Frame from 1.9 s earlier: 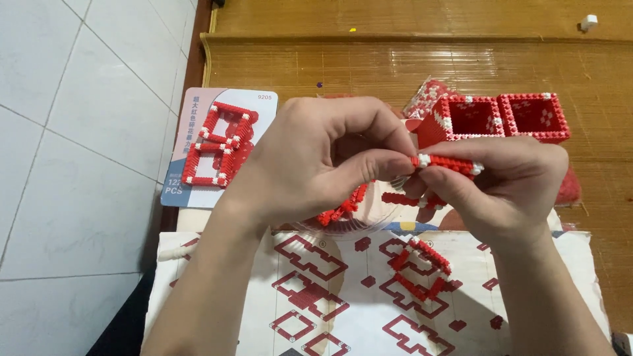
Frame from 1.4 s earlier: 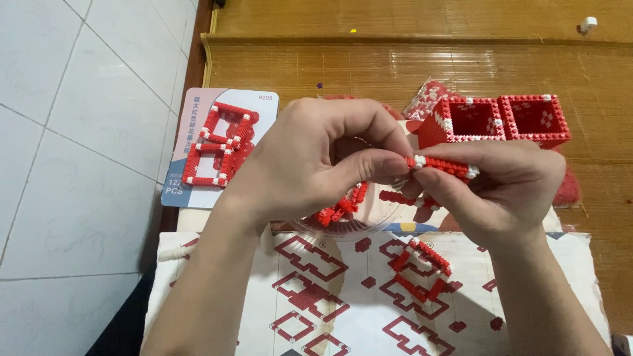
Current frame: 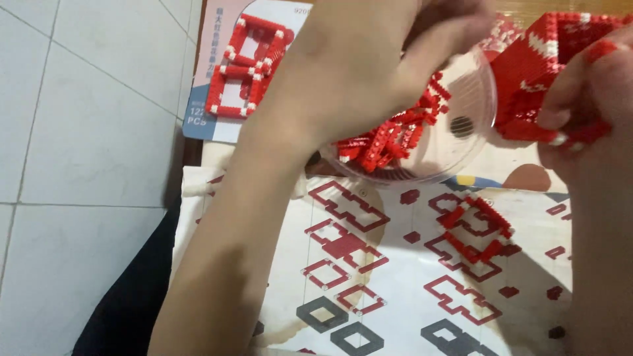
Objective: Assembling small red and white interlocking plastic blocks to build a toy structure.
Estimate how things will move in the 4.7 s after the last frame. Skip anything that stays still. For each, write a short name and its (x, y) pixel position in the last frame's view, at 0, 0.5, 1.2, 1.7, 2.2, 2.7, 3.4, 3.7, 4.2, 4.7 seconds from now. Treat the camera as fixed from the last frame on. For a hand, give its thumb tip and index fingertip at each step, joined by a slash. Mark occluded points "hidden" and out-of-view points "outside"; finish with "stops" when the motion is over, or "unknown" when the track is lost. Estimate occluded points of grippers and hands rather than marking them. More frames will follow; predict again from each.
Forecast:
red and white block frame under construction: (579, 109) (547, 124) (595, 103) (572, 118) (612, 115) (631, 132) outside (631, 128) (552, 115) (583, 108)
left hand: (475, 37)/(468, 42) (421, 135)/(418, 147) (384, 123)/(395, 132) (378, 125)/(394, 147) (586, 80)/(603, 67) outside outside (626, 72)/(612, 79) (521, 28)/(496, 73) (393, 92)/(367, 80)
right hand: (591, 57)/(566, 91) (586, 58)/(549, 69) outside/(616, 52) (581, 78)/(559, 58) (550, 113)/(544, 82) (554, 115)/(544, 92) (569, 116)/(549, 103) (561, 106)/(541, 96) (523, 79)/(520, 69) (603, 40)/(565, 54)

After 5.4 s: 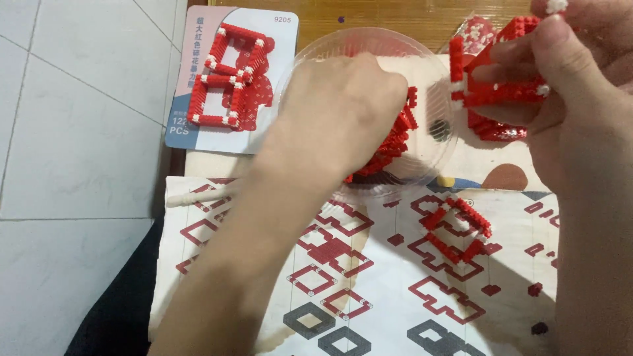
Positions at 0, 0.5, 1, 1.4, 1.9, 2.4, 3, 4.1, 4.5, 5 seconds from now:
red and white block frame under construction: (506, 84) (486, 99) (472, 102) (486, 86) (506, 67) (485, 66) (486, 72) (522, 70) (531, 64) (530, 60)
small red block: hidden (420, 47) (342, 50) hidden hidden hidden hidden hidden hidden hidden
left hand: (348, 99)/(367, 113) (425, 61)/(422, 50) (330, 52)/(353, 48) (299, 107)/(336, 111) (390, 103)/(361, 102) (367, 82)/(352, 101) (281, 88)/(279, 96) (370, 105)/(372, 114) (342, 114)/(353, 125) (361, 110)/(365, 123)
right hand: (556, 30)/(547, 13) (508, 43)/(489, 40) (491, 52)/(481, 45) (513, 36)/(509, 12) (536, 20)/(507, 23) (459, 81)/(451, 62) (495, 104)/(480, 59) (571, 31)/(557, 6) (595, 20)/outside (593, 15)/outside

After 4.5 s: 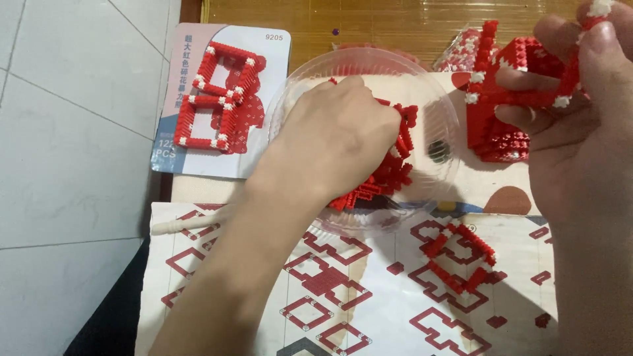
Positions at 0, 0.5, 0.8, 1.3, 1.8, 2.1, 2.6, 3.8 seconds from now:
red and white block frame under construction: (529, 87) (529, 84) (529, 85) (511, 105) (512, 130) (531, 93) (470, 132) (494, 131)
left hand: (335, 134)/(346, 146) (354, 132)/(358, 145) (370, 124)/(370, 131) (376, 127)/(369, 151) (376, 140)/(377, 153) (399, 146)/(392, 134) (491, 84)/(494, 78) (503, 99)/(477, 111)
right hand: (596, 44)/(585, 12) (594, 40)/(590, 10) (595, 35)/(591, 12) (565, 53)/(560, 29) (578, 74)/(566, 44) (589, 39)/(581, 20) (493, 112)/(477, 73) (514, 115)/(496, 83)

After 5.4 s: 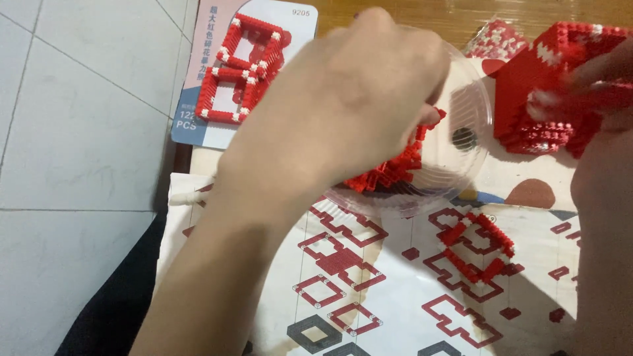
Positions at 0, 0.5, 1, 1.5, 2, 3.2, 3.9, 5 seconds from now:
red and white block frame under construction: (589, 107) (602, 93) (611, 104) (631, 79) (586, 62) (547, 78) (545, 91) (472, 106)
left hand: (400, 99)/(384, 108) (392, 113)/(395, 133) (378, 118)/(392, 118) (389, 106)/(397, 125) (469, 103)/(475, 83) (443, 58)/(464, 66) (472, 100)/(454, 82) (496, 38)/(506, 14)
right hand: outside/(579, 71) (632, 99)/(603, 80) outside outside (564, 97)/(568, 75) (589, 29)/(550, 35) (479, 100)/(551, 101) (444, 118)/(446, 108)

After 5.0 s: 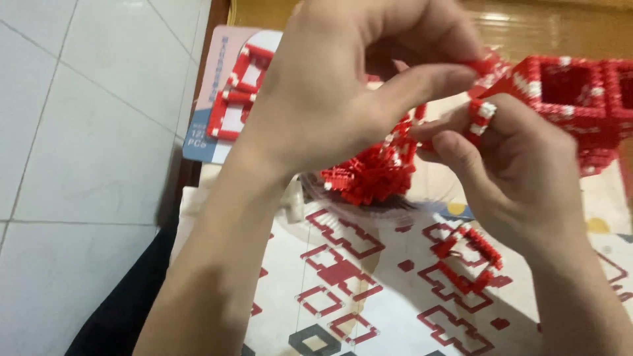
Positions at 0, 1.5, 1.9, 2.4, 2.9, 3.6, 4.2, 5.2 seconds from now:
red and white block frame under construction: (460, 129) (495, 141) (500, 143) (506, 141) (540, 145) (543, 157) (539, 154) (538, 153)
short red block piece: (482, 67) (541, 116) (543, 119) (550, 109) (586, 101) (585, 118) (585, 117) (581, 122)
left hand: (472, 78)/(479, 61) (524, 124)/(540, 102) (529, 122)/(545, 104) (529, 103)/(544, 101) (566, 109)/(567, 93) (563, 124)/(552, 123) (568, 124)/(568, 113) (564, 133)/(570, 115)
right hand: (435, 139)/(437, 130) (527, 136)/(496, 112) (539, 137)/(496, 119) (537, 135)/(494, 114) (590, 124)/(552, 111) (591, 140)/(541, 121) (594, 144)/(550, 121) (586, 132)/(542, 122)

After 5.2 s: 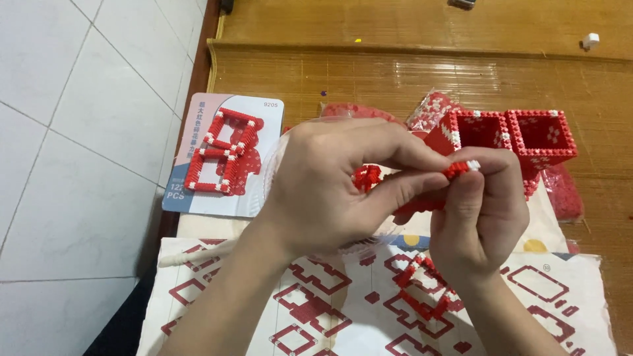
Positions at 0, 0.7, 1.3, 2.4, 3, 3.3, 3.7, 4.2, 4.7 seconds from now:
red and white block frame under construction: (440, 193) (421, 172) (387, 175) (445, 144) (455, 136) (465, 136) (474, 133) (484, 149) (413, 155)
left hand: (443, 180)/(443, 168) (411, 170)/(419, 159) (368, 161)/(379, 158) (345, 171)/(352, 183) (295, 164)/(343, 158) (335, 182)/(348, 187) (337, 181)/(357, 184) (351, 191)/(357, 191) (335, 147)/(349, 126)
right hand: (474, 174)/(451, 165) (438, 161)/(440, 145) (394, 165)/(405, 145) (405, 159)/(472, 98) (428, 146)/(448, 130) (455, 135)/(448, 132) (487, 129)/(441, 133) (545, 160)/(463, 109) (387, 191)/(456, 141)

